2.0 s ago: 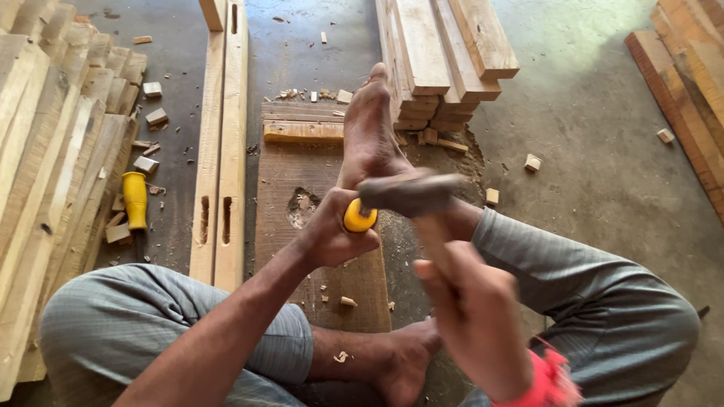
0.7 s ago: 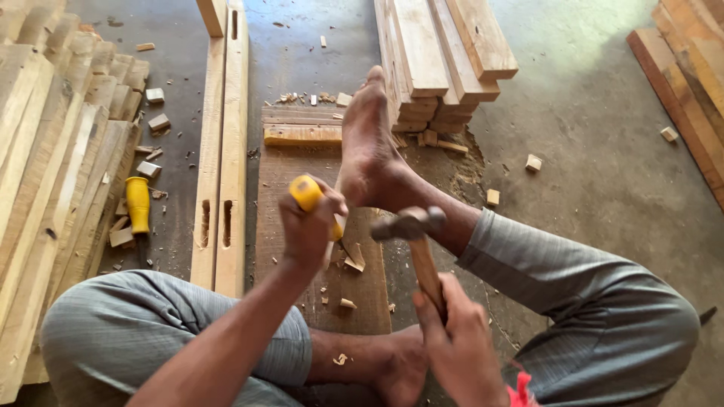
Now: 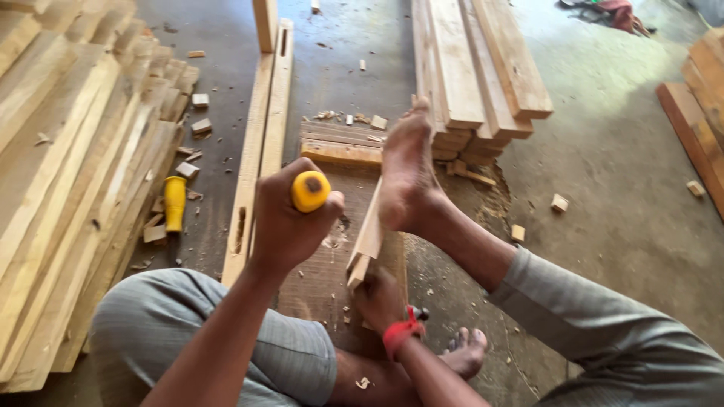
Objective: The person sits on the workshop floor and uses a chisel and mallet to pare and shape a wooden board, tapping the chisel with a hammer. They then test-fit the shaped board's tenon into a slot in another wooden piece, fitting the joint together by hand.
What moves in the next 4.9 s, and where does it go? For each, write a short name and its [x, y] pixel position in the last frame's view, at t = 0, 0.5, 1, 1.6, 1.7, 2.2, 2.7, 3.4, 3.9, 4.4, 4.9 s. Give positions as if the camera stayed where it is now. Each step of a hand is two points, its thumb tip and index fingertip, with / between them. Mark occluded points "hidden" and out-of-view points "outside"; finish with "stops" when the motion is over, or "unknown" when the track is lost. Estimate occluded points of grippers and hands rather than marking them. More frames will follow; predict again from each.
yellow-handled chisel: [309, 192] [341, 183] [353, 181] [368, 221] [373, 228] [367, 212] [377, 221] [388, 216] [389, 222] [393, 225] [372, 209]
ball-peen hammer with wooden handle: [419, 315] [419, 315] [419, 315] [415, 330] [414, 329] [412, 330] [412, 330] [456, 308] [436, 214] [442, 210] [454, 238]
short wooden board with tenons: [370, 232] [388, 228] [395, 230] [377, 189] stops
left hand: [337, 191]/[320, 196] [364, 188]/[350, 175] [374, 184]/[354, 179] [403, 240]/[389, 237] [407, 246]/[391, 247] [402, 230]/[390, 235] [407, 241]/[390, 244] [413, 236]/[403, 237] [410, 243]/[405, 241] [411, 246]/[405, 243] [395, 234]/[396, 229]
right hand: [357, 284]/[362, 282] [386, 277]/[381, 271] [397, 274]/[387, 275] [410, 335]/[419, 327] [408, 332]/[416, 324] [402, 330]/[411, 326] [401, 330]/[411, 325] [453, 309]/[482, 255] [461, 220]/[483, 150] [443, 215]/[469, 124] [461, 256]/[480, 187]

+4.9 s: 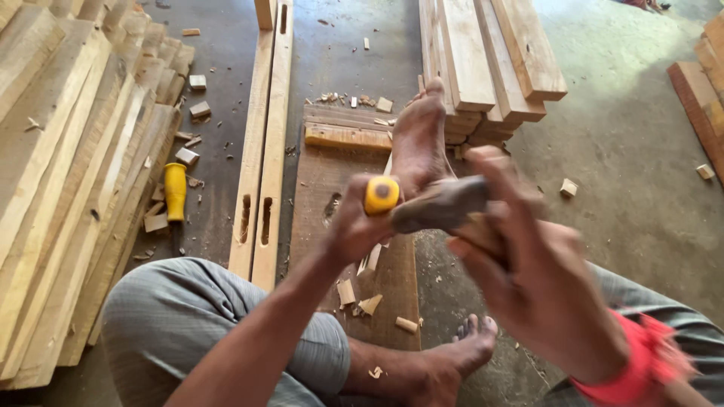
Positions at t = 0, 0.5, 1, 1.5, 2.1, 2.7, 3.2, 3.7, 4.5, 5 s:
yellow-handled chisel: [380, 197] [405, 206] [404, 210] [402, 208] [406, 213] [405, 195] [473, 190] hidden hidden hidden
ball-peen hammer with wooden handle: [475, 228] [536, 224] [509, 207] [510, 202] [495, 204] [413, 334] [425, 341] stops
left hand: [404, 222]/[405, 217] [426, 231]/[419, 228] [423, 237]/[418, 231] [424, 233]/[418, 217] [420, 236]/[411, 212] [421, 221]/[414, 205] [513, 206]/[482, 106] [611, 188]/[598, 90] [530, 227]/[501, 150] [577, 220]/[543, 117]
right hand: [475, 245]/[499, 174] [525, 235]/[585, 148] [485, 214]/[525, 128] [458, 206]/[494, 111] [459, 208]/[487, 132] [409, 84]/[413, 79] [427, 202]/[424, 158] [416, 235]/[418, 197] [409, 246]/[410, 213] [407, 255]/[408, 226]

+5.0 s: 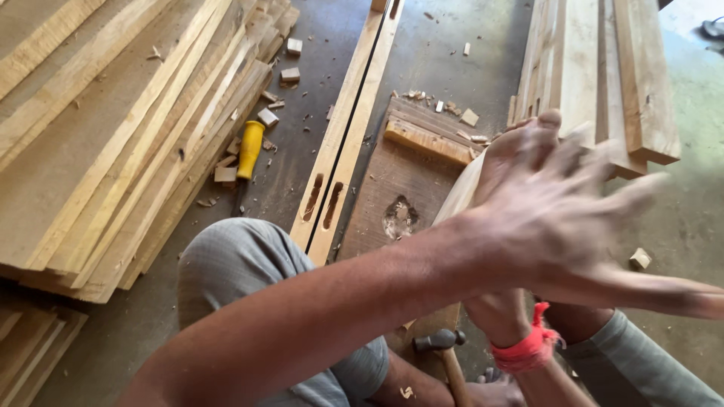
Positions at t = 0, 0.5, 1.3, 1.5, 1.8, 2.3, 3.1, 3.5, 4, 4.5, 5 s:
left hand: [674, 303]/[659, 179] [720, 330]/[707, 187] [609, 320]/[593, 214] [703, 332]/[709, 184] [624, 304]/[583, 205] [640, 304]/[607, 201] [599, 292]/[559, 199] [609, 288]/[601, 179] [627, 290]/[620, 180] [589, 277]/[561, 182] [573, 203]/[549, 114]
right hand: [450, 273]/[458, 244] [449, 276]/[458, 246] [446, 276]/[455, 247] [449, 275]/[458, 246] [443, 271]/[452, 242] [444, 273]/[451, 244] [433, 266]/[439, 239] [433, 271]/[439, 242] [441, 276]/[447, 246] [434, 269]/[441, 241] [424, 270]/[428, 261]

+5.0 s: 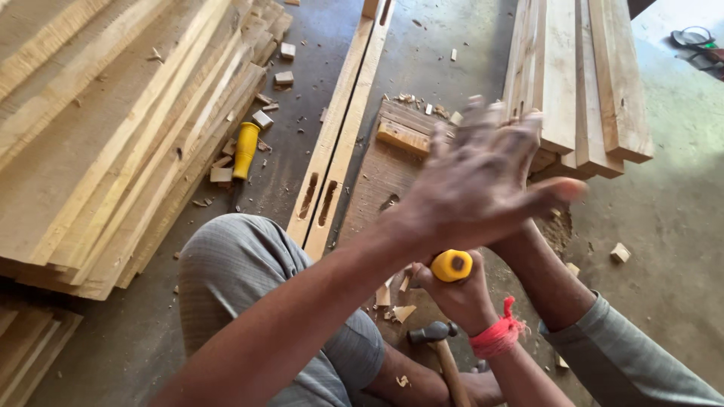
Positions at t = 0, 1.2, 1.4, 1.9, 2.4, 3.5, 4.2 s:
yellow-handled chisel: [449, 267] outside [539, 401] hidden hidden hidden hidden
ball-peen hammer with wooden handle: [446, 360] [446, 360] [446, 360] [446, 360] [446, 360] [392, 365] [436, 190]
short wooden board with tenons: [413, 266] [413, 266] [426, 192] [443, 189] [486, 231] [238, 169] [273, 160]
left hand: [557, 196]/[533, 114] [414, 269]/[387, 242] [401, 241]/[391, 233] [367, 258]/[384, 248] [368, 265]/[355, 246] [260, 83]/[281, 141] [267, 111]/[303, 152]
right hand: [417, 267]/[420, 259] [486, 196]/[549, 104] [538, 193]/[620, 131] [722, 159]/[711, 177] [480, 255]/[477, 237] [397, 376]/[398, 355] [435, 229]/[445, 170]

